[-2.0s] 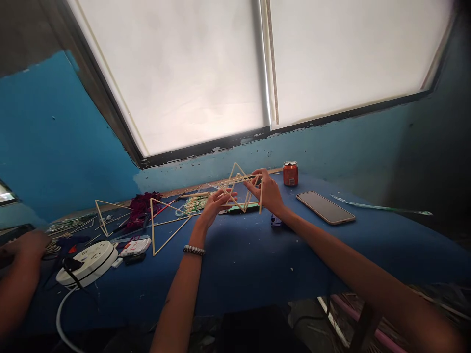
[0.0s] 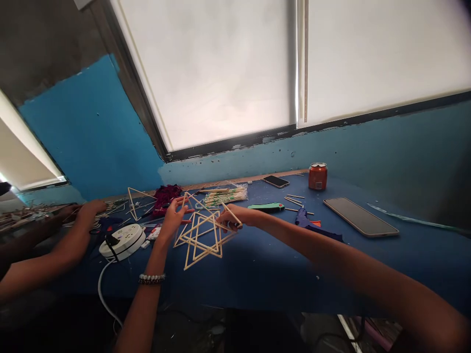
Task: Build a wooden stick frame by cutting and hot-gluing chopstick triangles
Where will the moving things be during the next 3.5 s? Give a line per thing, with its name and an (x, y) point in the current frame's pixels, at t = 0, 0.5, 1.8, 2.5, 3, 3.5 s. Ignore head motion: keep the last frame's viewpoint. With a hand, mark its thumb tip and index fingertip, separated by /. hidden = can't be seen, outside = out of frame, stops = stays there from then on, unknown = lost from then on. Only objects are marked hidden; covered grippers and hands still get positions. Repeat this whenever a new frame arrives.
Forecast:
star-shaped chopstick frame: (207, 235) (201, 255) (207, 238) (218, 229) (217, 227) (216, 225)
large chopstick pyramid frame: (193, 217) (193, 217) (193, 223) (203, 218) stops
left hand: (189, 204)/(187, 196) (189, 213)/(188, 207) (195, 253)/(184, 235) (200, 237)/(196, 227) (202, 239)/(194, 224) (207, 244)/(197, 226)
right hand: (218, 223)/(225, 230) (206, 237)/(215, 243) (211, 229)/(219, 228) (221, 225)/(227, 221) unknown

